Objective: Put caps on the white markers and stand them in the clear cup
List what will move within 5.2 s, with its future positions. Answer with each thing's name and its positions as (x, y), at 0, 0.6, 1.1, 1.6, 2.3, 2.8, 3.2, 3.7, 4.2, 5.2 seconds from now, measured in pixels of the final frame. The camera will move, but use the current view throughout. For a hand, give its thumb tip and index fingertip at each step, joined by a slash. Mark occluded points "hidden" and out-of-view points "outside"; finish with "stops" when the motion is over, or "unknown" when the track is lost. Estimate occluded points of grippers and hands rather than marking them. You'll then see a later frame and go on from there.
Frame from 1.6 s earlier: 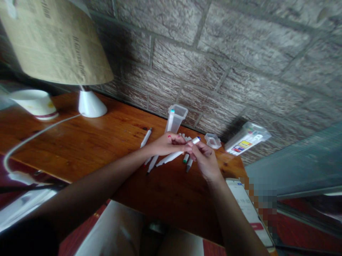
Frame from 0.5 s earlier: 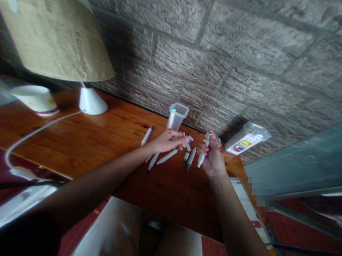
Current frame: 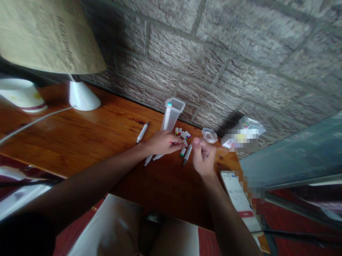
white marker with blue cap: (204, 151) (196, 151) (189, 152) (187, 147) (187, 137) (187, 111) (187, 89) (173, 109) (171, 120) (176, 119)
left hand: (183, 146)/(177, 150) (182, 146)/(175, 150) (188, 139)/(177, 151) (185, 136)/(187, 142) (186, 140)/(189, 141) (179, 127)/(179, 132) (149, 101)/(158, 104) (162, 110)/(170, 104) (164, 112)/(170, 108) (149, 128)/(142, 129)
right hand: (195, 139)/(196, 154) (187, 144)/(193, 158) (178, 151)/(181, 154) (174, 157)/(170, 159) (195, 137)/(205, 133) unknown

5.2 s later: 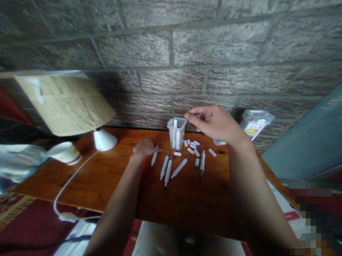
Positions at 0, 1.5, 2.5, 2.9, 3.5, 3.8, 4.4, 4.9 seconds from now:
white marker: (155, 155) (169, 149) (168, 149) (167, 149) (167, 151) (167, 149) (168, 146) (189, 139)
left hand: (161, 149)/(155, 151) (162, 135)/(167, 139) (163, 147)/(166, 141) (164, 146)/(165, 142) (163, 152)/(164, 145) (164, 149)/(164, 144) (168, 141)/(166, 140) (183, 152)/(180, 151)
right hand: (185, 116)/(186, 121) (169, 151)/(182, 157) (169, 154)/(179, 161) (170, 156)/(179, 162) (170, 161)/(180, 164) (171, 159)/(184, 159) (167, 153)/(181, 156) (189, 149)/(188, 148)

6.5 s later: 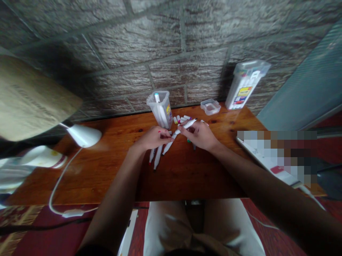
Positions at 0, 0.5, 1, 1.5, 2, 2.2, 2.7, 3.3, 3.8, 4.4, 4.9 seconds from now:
white marker: (187, 126) (187, 126) (190, 123) (192, 121) (190, 123) (190, 124) (190, 126) (209, 115) (195, 126) (193, 128) (209, 116)
right hand: (178, 128)/(180, 131) (179, 128)/(181, 130) (180, 126)/(183, 130) (182, 125)/(184, 129) (180, 125)/(183, 130) (181, 125)/(183, 128) (182, 128)/(184, 133) (191, 113)/(194, 122) (180, 127)/(182, 133) (179, 130)/(182, 133) (192, 111)/(191, 116)

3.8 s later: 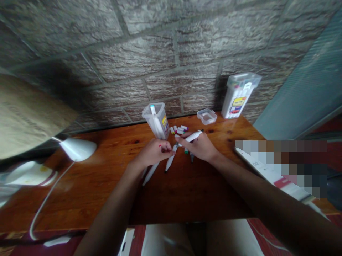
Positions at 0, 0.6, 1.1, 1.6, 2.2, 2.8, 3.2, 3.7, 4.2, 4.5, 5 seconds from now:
white marker: (191, 137) (189, 139) (205, 128) (194, 141) (192, 139) (189, 130) (187, 133) (190, 130) (191, 127) (194, 125) (184, 133)
white marker: (192, 156) (192, 156) (192, 156) (192, 156) (187, 145) (195, 136) (191, 140) (193, 139) (195, 136) (198, 134) (185, 140)
left hand: (175, 153)/(171, 155) (175, 152)/(170, 155) (176, 153)/(170, 155) (176, 153)/(171, 154) (177, 154)/(171, 155) (177, 154)/(171, 156) (176, 154)/(169, 159) (175, 154)/(168, 159) (176, 154)/(169, 159) (176, 151)/(170, 158) (181, 151)/(179, 147)
right hand: (176, 139)/(179, 144) (176, 142)/(178, 144) (188, 123)/(187, 128) (187, 145)/(189, 141) (184, 146)/(184, 137) (179, 132)/(184, 136) (175, 140)/(181, 137) (177, 137)/(183, 135) (180, 132)/(186, 133) (186, 128)/(188, 130) (174, 142)/(178, 138)

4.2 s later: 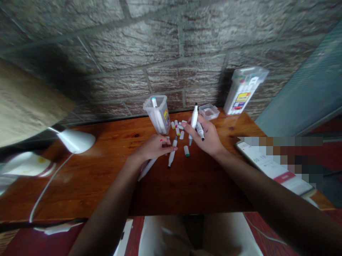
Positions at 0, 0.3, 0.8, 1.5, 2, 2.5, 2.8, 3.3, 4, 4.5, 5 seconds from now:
white marker: (194, 121) (197, 119) (187, 127) (168, 123) (167, 121) (161, 121) (161, 121) (145, 114) (159, 121) (165, 128) (175, 130)
white marker: (200, 129) (204, 127) (190, 131) (192, 138) (185, 152) stops
white cap with purple end: hidden hidden hidden hidden hidden (186, 128) (186, 128) (176, 129) (173, 135) (177, 134) (188, 143)
left hand: (177, 148)/(170, 153) (177, 145)/(171, 152) (183, 145)/(181, 142) (175, 135)/(177, 129) (172, 133)/(174, 128) (166, 130)/(169, 124) (166, 131)/(169, 121) (155, 121)/(155, 111) (166, 129)/(169, 119) (174, 136)/(177, 129) (174, 131)/(182, 128)
right hand: (183, 126)/(189, 128) (189, 122)/(191, 124) (177, 136)/(180, 132) (188, 135)/(193, 137) (189, 124)/(184, 120) (189, 128)/(188, 128) (189, 129)/(189, 129) (181, 132)/(181, 128) (176, 140)/(174, 134) (175, 137)/(171, 135) (179, 129)/(178, 137)

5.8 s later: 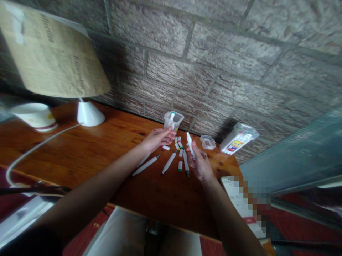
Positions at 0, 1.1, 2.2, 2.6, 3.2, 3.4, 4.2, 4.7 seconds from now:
white marker: (190, 145) (169, 146) (167, 153) (180, 148) (191, 148) (189, 156) (196, 161) (192, 158)
white cap with purple end: hidden (161, 157) (156, 157) (161, 159) (170, 164) (173, 165) (182, 172) (175, 168)
white cap with purple end: hidden (194, 144) (190, 147) (190, 146) (203, 142) (203, 147) (210, 149) (207, 149)
left hand: (173, 127)/(175, 135) (177, 137)/(178, 139) (181, 152)/(179, 153) (182, 154)/(180, 150) (183, 157)/(182, 154) (184, 163)/(182, 158) (183, 169)/(185, 166) (185, 171)/(182, 169)
right hand: (192, 142)/(187, 150) (194, 145)/(193, 142) (187, 149)/(187, 143) (184, 151)/(183, 147) (214, 139)/(195, 142) (214, 138)/(199, 149) (216, 141)/(206, 152) (214, 140)/(201, 151)

